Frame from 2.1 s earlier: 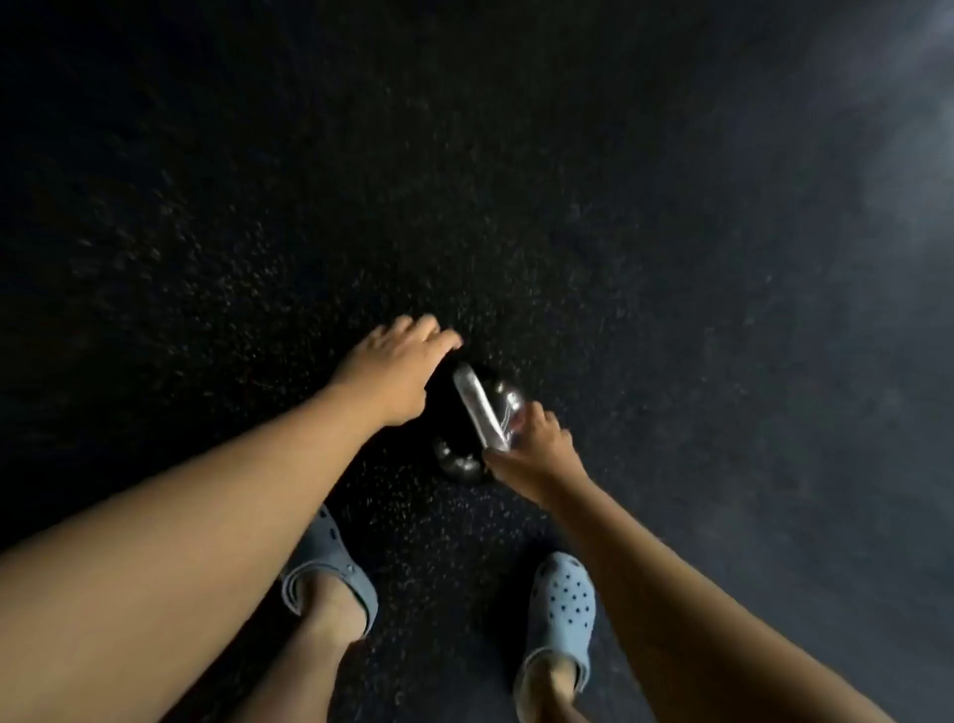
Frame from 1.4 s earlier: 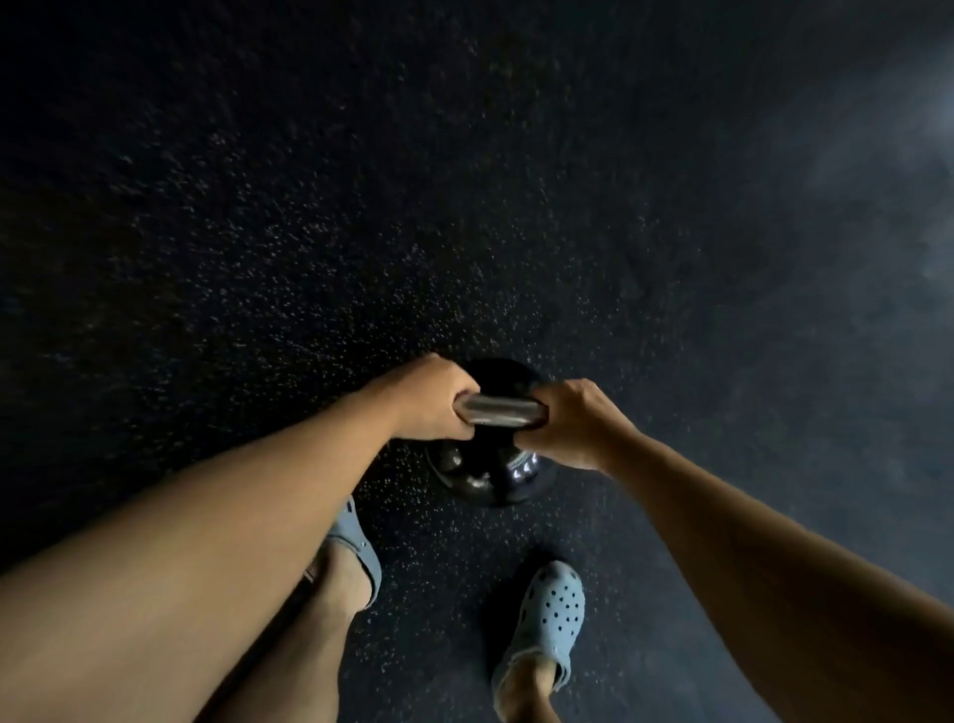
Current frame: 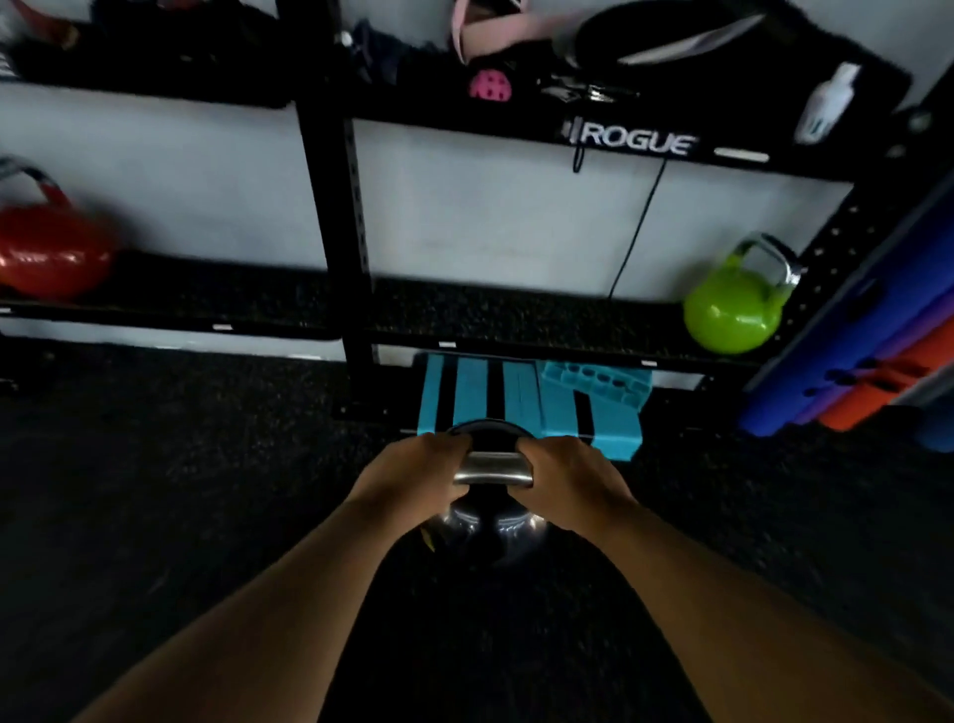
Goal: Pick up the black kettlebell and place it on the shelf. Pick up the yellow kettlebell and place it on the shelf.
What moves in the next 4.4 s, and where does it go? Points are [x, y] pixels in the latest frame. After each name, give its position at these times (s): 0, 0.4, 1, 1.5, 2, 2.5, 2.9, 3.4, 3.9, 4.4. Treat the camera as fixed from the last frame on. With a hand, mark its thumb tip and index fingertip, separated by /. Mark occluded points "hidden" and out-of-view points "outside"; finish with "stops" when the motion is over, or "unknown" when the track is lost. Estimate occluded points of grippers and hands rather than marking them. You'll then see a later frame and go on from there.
black kettlebell: [486, 502] [452, 361] [455, 291] [456, 293] [448, 284] [454, 276] stops
yellow kettlebell: [275, 645] [275, 645] [275, 645] [275, 645] [275, 645] [275, 645] [275, 645] [262, 648] [241, 581] [181, 407]
left hand: [465, 468]/[465, 449] [435, 306]/[436, 293] [442, 248]/[442, 232] [446, 235]/[442, 225] [424, 257]/[414, 220] [229, 429]/[212, 408] [187, 630]/[163, 629] [265, 659]/[257, 670] [197, 582]/[195, 586] [144, 382]/[128, 388]
right hand: [504, 470]/[512, 454] [461, 309]/[464, 293] [469, 247]/[467, 234] [471, 232]/[477, 225] [446, 236]/[437, 209] [275, 354]/[258, 349] [219, 536]/[197, 541] [262, 607]/[258, 603] [241, 540]/[251, 530] [189, 376]/[204, 371]

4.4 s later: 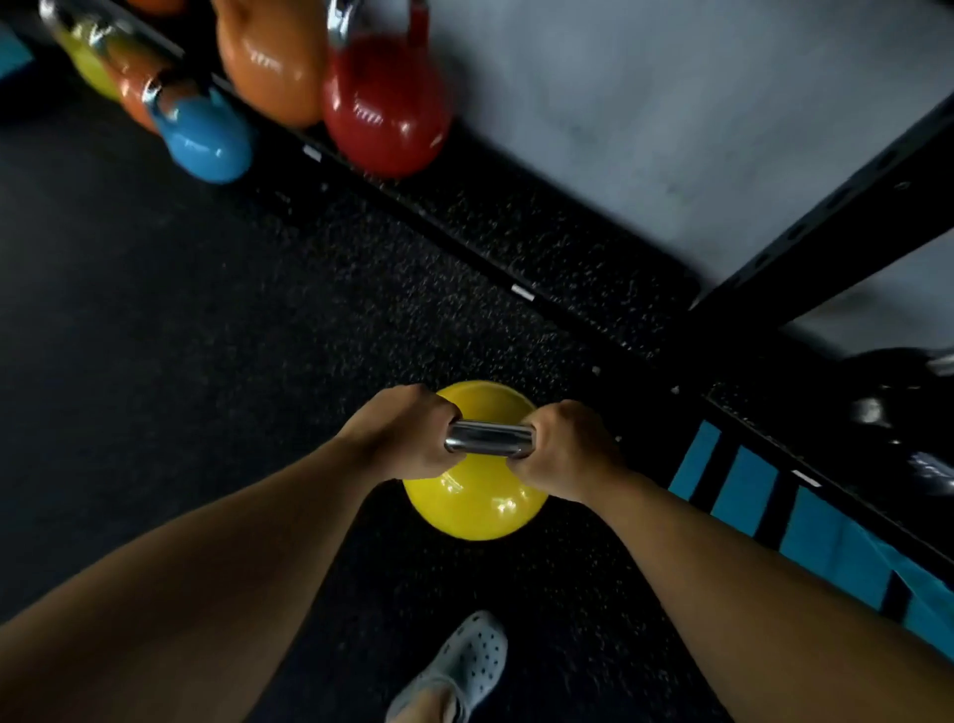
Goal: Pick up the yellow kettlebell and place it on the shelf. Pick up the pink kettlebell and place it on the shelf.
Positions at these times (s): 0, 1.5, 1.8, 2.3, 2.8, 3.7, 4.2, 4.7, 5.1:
yellow kettlebell: [477, 461] [630, 251] [632, 248] [631, 238] [644, 228] stops
pink kettlebell: outside outside outside outside outside outside outside outside [183, 538]
left hand: [463, 440]/[441, 437] [659, 162]/[658, 145] [661, 157]/[666, 142] [627, 171]/[644, 121] [325, 261]/[329, 258] outside outside outside outside
right hand: [517, 454]/[534, 449] [723, 187]/[740, 164] [725, 186]/[743, 163] [702, 186]/[731, 129] [417, 202]/[418, 208] outside outside outside outside/[12, 550]

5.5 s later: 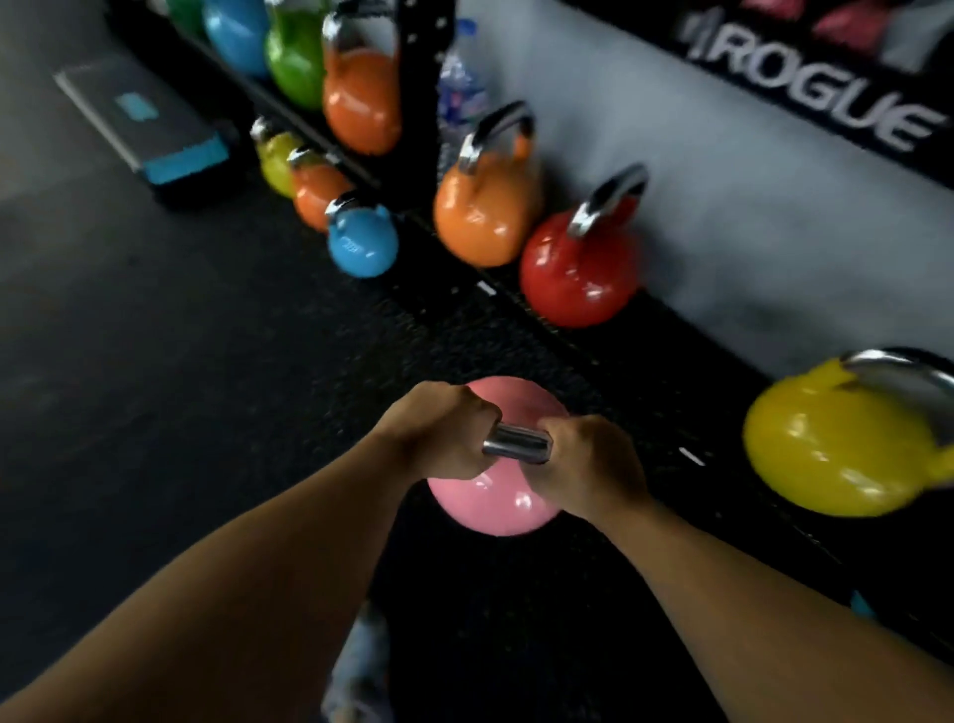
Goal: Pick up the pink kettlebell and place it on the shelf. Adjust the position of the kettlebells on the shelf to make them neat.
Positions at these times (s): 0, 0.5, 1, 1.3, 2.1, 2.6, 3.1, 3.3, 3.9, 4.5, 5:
pink kettlebell: [499, 458] [654, 378] [680, 377] [677, 372] [672, 360] [641, 340] stops
left hand: [497, 446]/[478, 442] [696, 321]/[690, 306] [733, 298]/[737, 284] [736, 274]/[742, 274] [800, 340]/[851, 317] outside outside outside outside outside outside
right hand: [530, 460]/[545, 455] [722, 342]/[730, 335] [766, 319]/[779, 315] [775, 307]/[784, 303] [846, 377]/[863, 338] outside outside outside outside outside outside

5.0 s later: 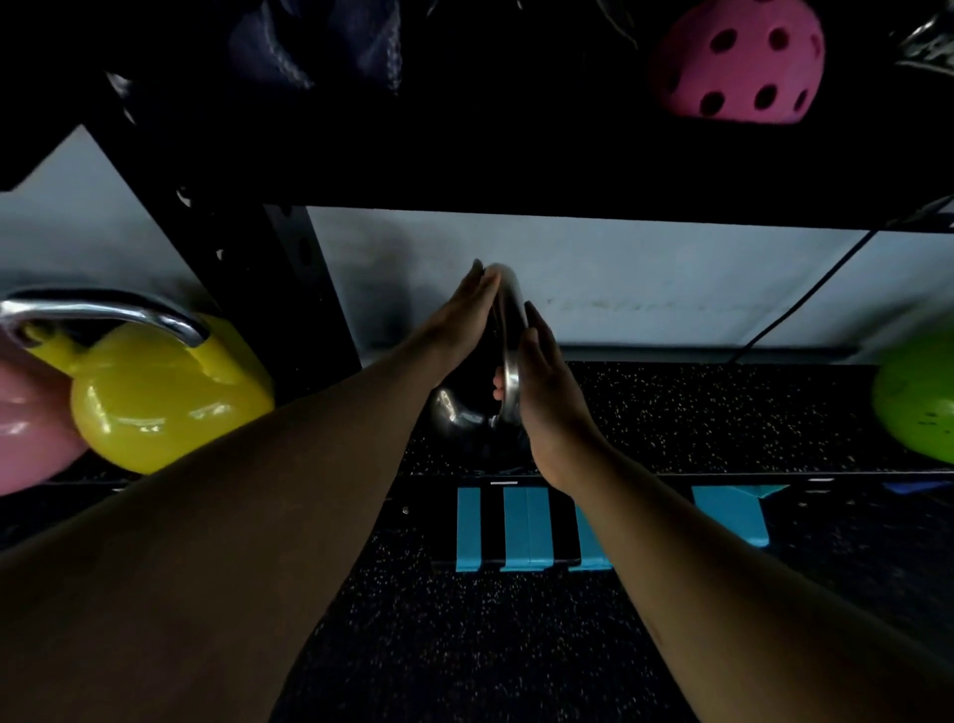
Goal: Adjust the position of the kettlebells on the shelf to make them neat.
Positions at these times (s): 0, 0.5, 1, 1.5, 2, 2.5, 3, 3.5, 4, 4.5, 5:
black kettlebell: [483, 400] [483, 398] [479, 400] [487, 394] [473, 379] stops
left hand: [503, 264]/[484, 255] [490, 274]/[482, 264] [486, 270]/[481, 260] [488, 298]/[484, 298] [287, 402]/[304, 395] outside/[33, 330] [50, 306]/[75, 269] [86, 288]/[96, 269] [102, 278]/[120, 255] [94, 270]/[133, 258] [94, 264]/[138, 252]
right hand: [530, 330]/[520, 304] [528, 329]/[518, 305] [523, 329]/[521, 303] [514, 327]/[511, 313] [402, 397]/[411, 368] [58, 353]/[83, 334] [67, 303]/[127, 292] [73, 321]/[122, 335] [101, 335]/[118, 318] unknown

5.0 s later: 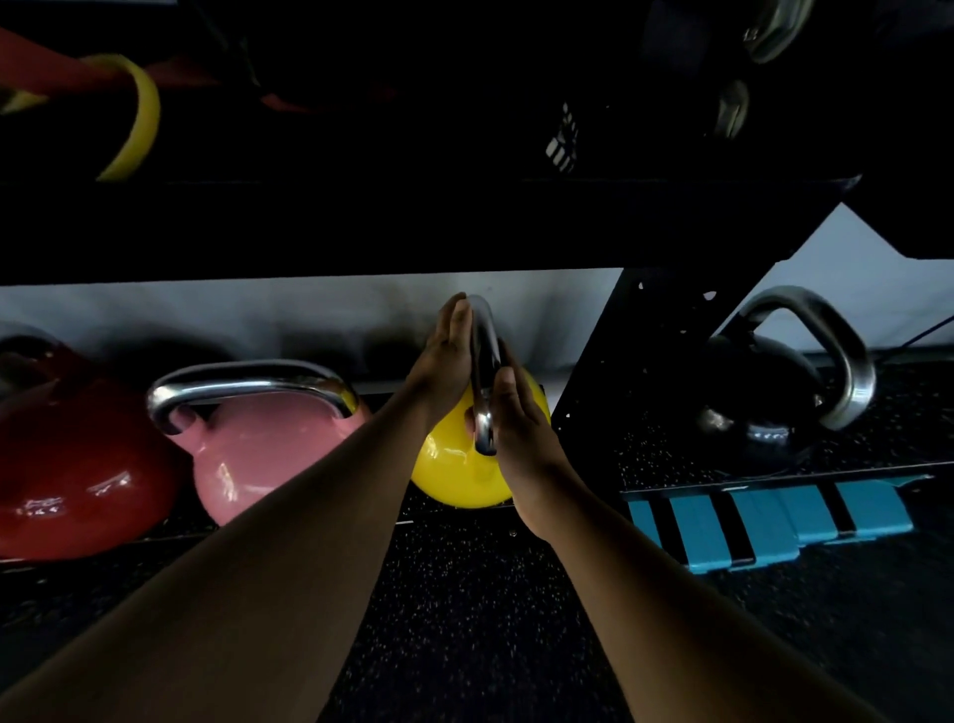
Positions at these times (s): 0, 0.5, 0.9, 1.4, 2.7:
pink kettlebell: [273, 447] [273, 447] [273, 447] [317, 459] [322, 436]
left hand: [460, 308]/[463, 295] [469, 314]/[457, 310] [300, 378]/[297, 345] [177, 385]/[186, 370] [226, 305]/[270, 309]
right hand: [502, 370]/[491, 344] [487, 377]/[486, 346] [381, 381]/[391, 309] [184, 397]/[261, 352] [228, 382]/[248, 346]

